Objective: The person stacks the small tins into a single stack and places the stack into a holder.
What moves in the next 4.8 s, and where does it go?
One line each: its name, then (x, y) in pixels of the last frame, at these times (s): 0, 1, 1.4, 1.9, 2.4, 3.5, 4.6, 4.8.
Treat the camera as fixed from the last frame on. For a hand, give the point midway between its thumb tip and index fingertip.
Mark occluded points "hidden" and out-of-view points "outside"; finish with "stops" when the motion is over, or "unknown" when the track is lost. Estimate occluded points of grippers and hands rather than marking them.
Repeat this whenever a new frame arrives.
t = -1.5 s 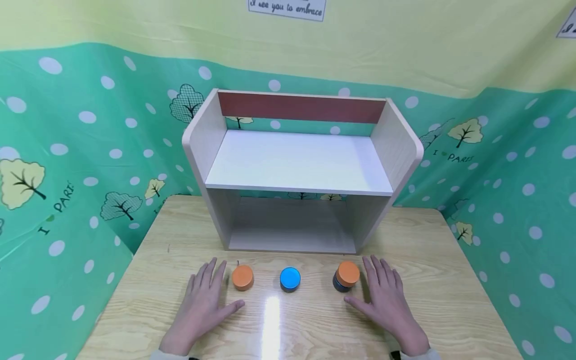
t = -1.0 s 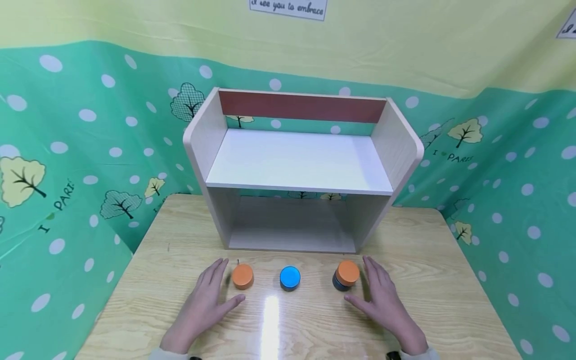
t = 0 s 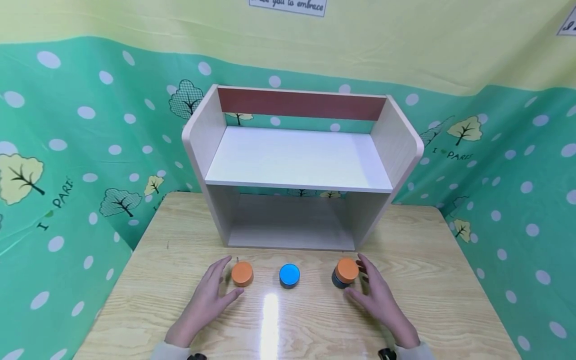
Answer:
small orange tin: (242, 273) (242, 273) (242, 273) (243, 272) (243, 272) (247, 268) (259, 264) (264, 263)
left hand: (231, 275) (233, 276) (235, 275) (235, 274) (235, 273) (239, 269) (252, 263) (257, 262)

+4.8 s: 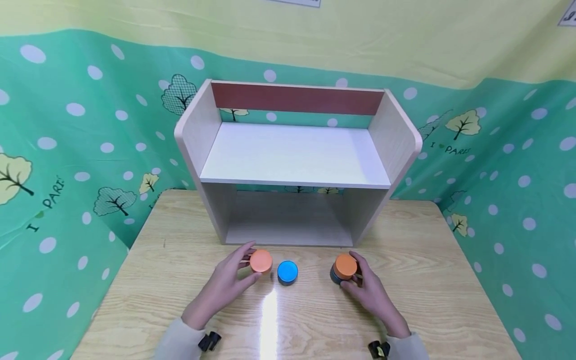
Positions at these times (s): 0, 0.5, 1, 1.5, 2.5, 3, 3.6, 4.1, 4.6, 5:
small orange tin: (261, 262) (272, 261) (285, 258) (298, 254) (326, 252) (337, 254) (348, 260) stops
left hand: (255, 261) (265, 259) (280, 256) (294, 252) (322, 248) (335, 250) (347, 254) unknown

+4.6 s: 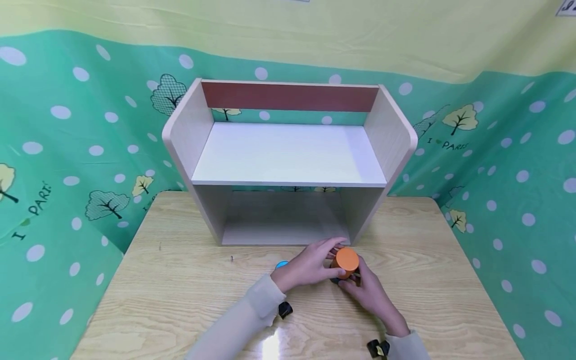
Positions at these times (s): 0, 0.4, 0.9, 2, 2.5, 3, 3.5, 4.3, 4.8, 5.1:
left hand: (345, 258) (337, 254) (319, 251) (284, 260) (279, 265) (278, 269) stops

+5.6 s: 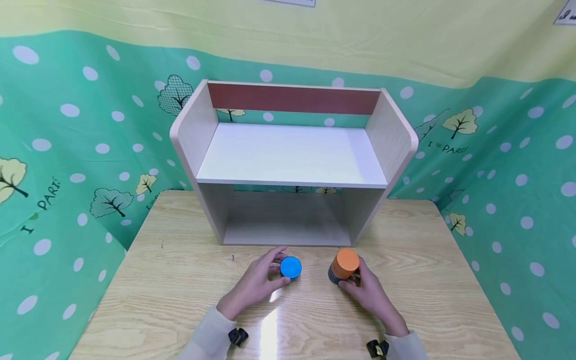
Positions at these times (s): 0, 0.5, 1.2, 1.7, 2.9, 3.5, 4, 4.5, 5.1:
small blue tin: (291, 268) (296, 263) (302, 258) (307, 255) (329, 250) (344, 251) (351, 253) stops
left hand: (285, 265) (290, 259) (297, 253) (302, 251) (325, 245) (342, 245) (349, 248) stops

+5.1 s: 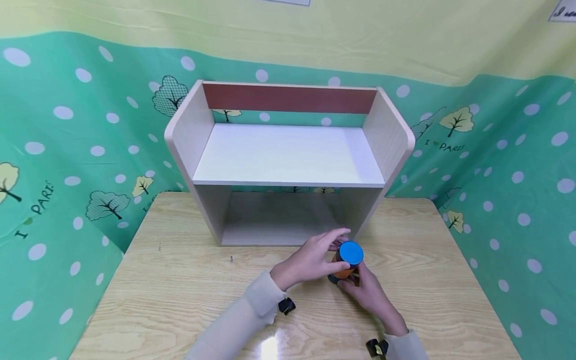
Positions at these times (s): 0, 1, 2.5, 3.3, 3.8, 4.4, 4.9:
small orange tin: (346, 266) (346, 266) (346, 266) (344, 265) (342, 264) (327, 263) (311, 265)
small blue tin: (350, 255) (349, 255) (349, 255) (350, 255) (346, 254) (331, 252) (315, 252)
stacked orange and blue tin pair: (339, 276) (339, 276) (339, 276) (339, 274) (336, 273) (323, 273) (309, 275)
left hand: (348, 250) (331, 260) (334, 266) (334, 266) (331, 265) (318, 266) (304, 266)
right hand: (340, 269) (339, 272) (342, 272) (342, 272) (339, 270) (325, 270) (310, 269)

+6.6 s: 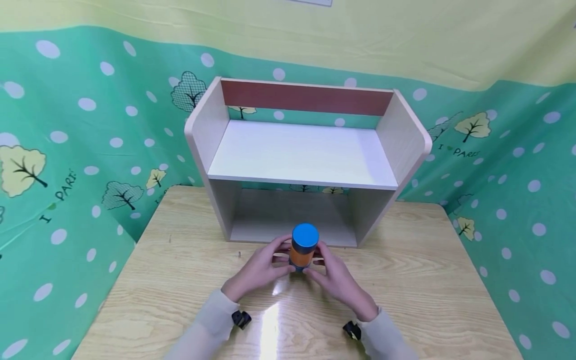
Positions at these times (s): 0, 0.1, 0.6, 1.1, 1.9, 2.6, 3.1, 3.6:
small orange tin: (303, 251) (304, 248) (306, 238) (306, 229) (308, 214) (311, 199) (312, 181) (314, 162)
small blue tin: (305, 238) (306, 235) (309, 224) (309, 213) (310, 196) (314, 175) (315, 155) (318, 135)
stacked orange and blue tin pair: (301, 263) (301, 261) (303, 252) (304, 245) (306, 233) (307, 218) (309, 202) (309, 186)
left hand: (292, 254) (293, 252) (295, 244) (295, 237) (294, 224) (296, 208) (296, 192) (299, 175)
right hand: (302, 258) (303, 257) (307, 247) (309, 239) (312, 227) (316, 210) (316, 195) (318, 178)

